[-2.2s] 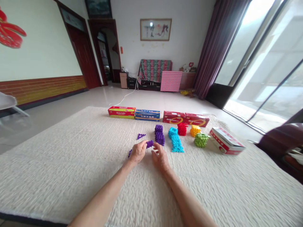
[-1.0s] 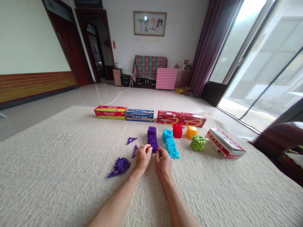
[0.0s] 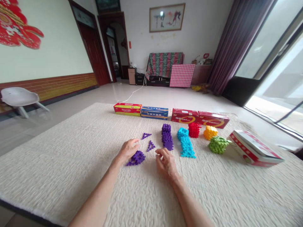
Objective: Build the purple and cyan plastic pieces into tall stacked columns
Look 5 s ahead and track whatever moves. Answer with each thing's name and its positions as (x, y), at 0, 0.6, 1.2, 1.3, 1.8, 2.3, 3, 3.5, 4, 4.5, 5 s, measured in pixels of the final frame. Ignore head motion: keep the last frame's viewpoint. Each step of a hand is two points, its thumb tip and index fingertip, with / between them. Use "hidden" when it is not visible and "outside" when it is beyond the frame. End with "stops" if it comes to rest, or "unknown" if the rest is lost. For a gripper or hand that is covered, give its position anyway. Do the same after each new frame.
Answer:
purple triangular plastic piece: (130, 163) (130, 163) (130, 163) (130, 163) (130, 163) (130, 163) (130, 163) (130, 163) (140, 158) (140, 151) (143, 155)
purple square plastic piece: (138, 156) (142, 156) (148, 155) (148, 155) (148, 154) (156, 150) (167, 147) hidden hidden hidden hidden
left hand: (137, 145)/(139, 140) (136, 163)/(142, 149) (142, 160)/(149, 146) (140, 157)/(147, 147) (137, 144)/(142, 139) (137, 143)/(142, 140) (138, 143)/(142, 140) (138, 143)/(142, 140) (138, 143)/(142, 140) (134, 140)/(138, 137) (136, 140)/(140, 137)
right hand: (159, 156)/(155, 154) (142, 164)/(143, 154) (152, 164)/(153, 155) (151, 163)/(152, 155) (146, 160)/(147, 153) (159, 156)/(159, 149) (172, 152)/(169, 144) (149, 165)/(144, 154) (149, 161)/(144, 159) (146, 153)/(141, 150) (149, 164)/(148, 154)

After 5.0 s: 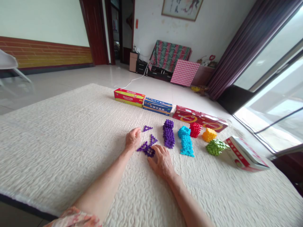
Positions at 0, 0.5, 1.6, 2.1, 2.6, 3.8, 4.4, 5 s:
purple triangular plastic piece: (153, 140) (153, 140) (153, 140) (153, 140) (153, 140) (153, 140) (151, 140) (150, 150)
purple triangular plastic piece: (143, 148) (143, 148) (143, 148) (143, 148) (141, 147) (171, 148) (172, 151) (172, 151)
purple square plastic piece: (150, 152) (162, 150) (169, 145) hidden hidden hidden hidden hidden
right hand: (151, 158)/(150, 148) (167, 148)/(164, 148) (170, 149)/(169, 141) (157, 153)/(152, 148) (148, 149)/(141, 146) (173, 148)/(170, 141) (156, 146)/(149, 142) (155, 153)/(147, 150)

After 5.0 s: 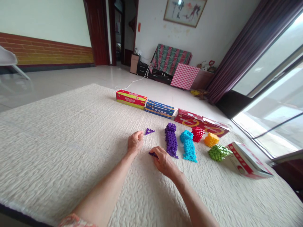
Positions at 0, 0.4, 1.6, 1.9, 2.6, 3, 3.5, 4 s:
purple triangular plastic piece: (149, 131) (149, 131) (149, 131) (149, 131) (170, 163) (171, 157) (170, 157) hidden
left hand: (141, 135)/(144, 133) (141, 135)/(144, 133) (136, 135)/(140, 129) (135, 134)/(137, 127) (139, 136)/(142, 131) (140, 137)/(144, 134) stops
right hand: (157, 158)/(150, 154) (160, 161)/(154, 155) (149, 136)/(148, 130) (150, 133)/(148, 134) (174, 165)/(172, 161) (178, 163)/(174, 162) (179, 161)/(177, 158) (180, 162)/(177, 160)

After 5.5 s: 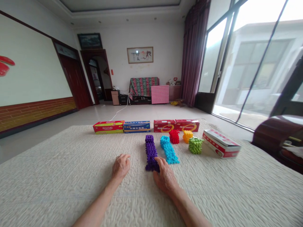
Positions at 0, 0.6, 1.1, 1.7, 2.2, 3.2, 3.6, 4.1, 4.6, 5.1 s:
left hand: (126, 160)/(130, 157) (126, 159)/(129, 157) (126, 159)/(130, 157) (126, 159)/(130, 157) (126, 158)/(130, 157) (125, 159)/(129, 157) (125, 160)/(130, 158) (126, 164)/(131, 162) (126, 165)/(132, 163) (122, 163)/(127, 163)
right hand: (157, 172)/(154, 158) (156, 174)/(154, 159) (157, 174)/(154, 158) (157, 174)/(153, 159) (157, 173)/(153, 158) (158, 175)/(153, 162) (159, 175)/(155, 162) (159, 174)/(155, 162) (157, 173)/(152, 162) (143, 168)/(137, 159)

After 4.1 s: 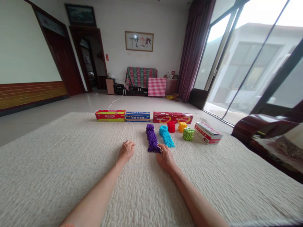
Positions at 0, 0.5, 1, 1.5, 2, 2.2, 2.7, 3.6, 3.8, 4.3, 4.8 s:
red and yellow cardboard box: (111, 115) (111, 115) (111, 115) (111, 115) (111, 115) (108, 116) (111, 137) (119, 154) (120, 153) (119, 154) (117, 152)
left hand: (131, 147)/(135, 146) (131, 147)/(136, 146) (128, 147)/(132, 147) (106, 128)/(109, 125) (109, 118)/(111, 115) (106, 118)/(108, 119) (110, 138)/(111, 142) (109, 158)/(116, 147) (108, 157)/(117, 145) (108, 158)/(117, 144) (105, 136)/(106, 123)
right hand: (160, 154)/(157, 146) (158, 153)/(155, 145) (148, 150)/(143, 142) (127, 133)/(122, 128) (121, 119)/(118, 114) (119, 121)/(116, 116) (128, 136)/(127, 138) (136, 153)/(132, 148) (136, 154)/(132, 147) (136, 148)/(131, 147) (136, 131)/(135, 134)

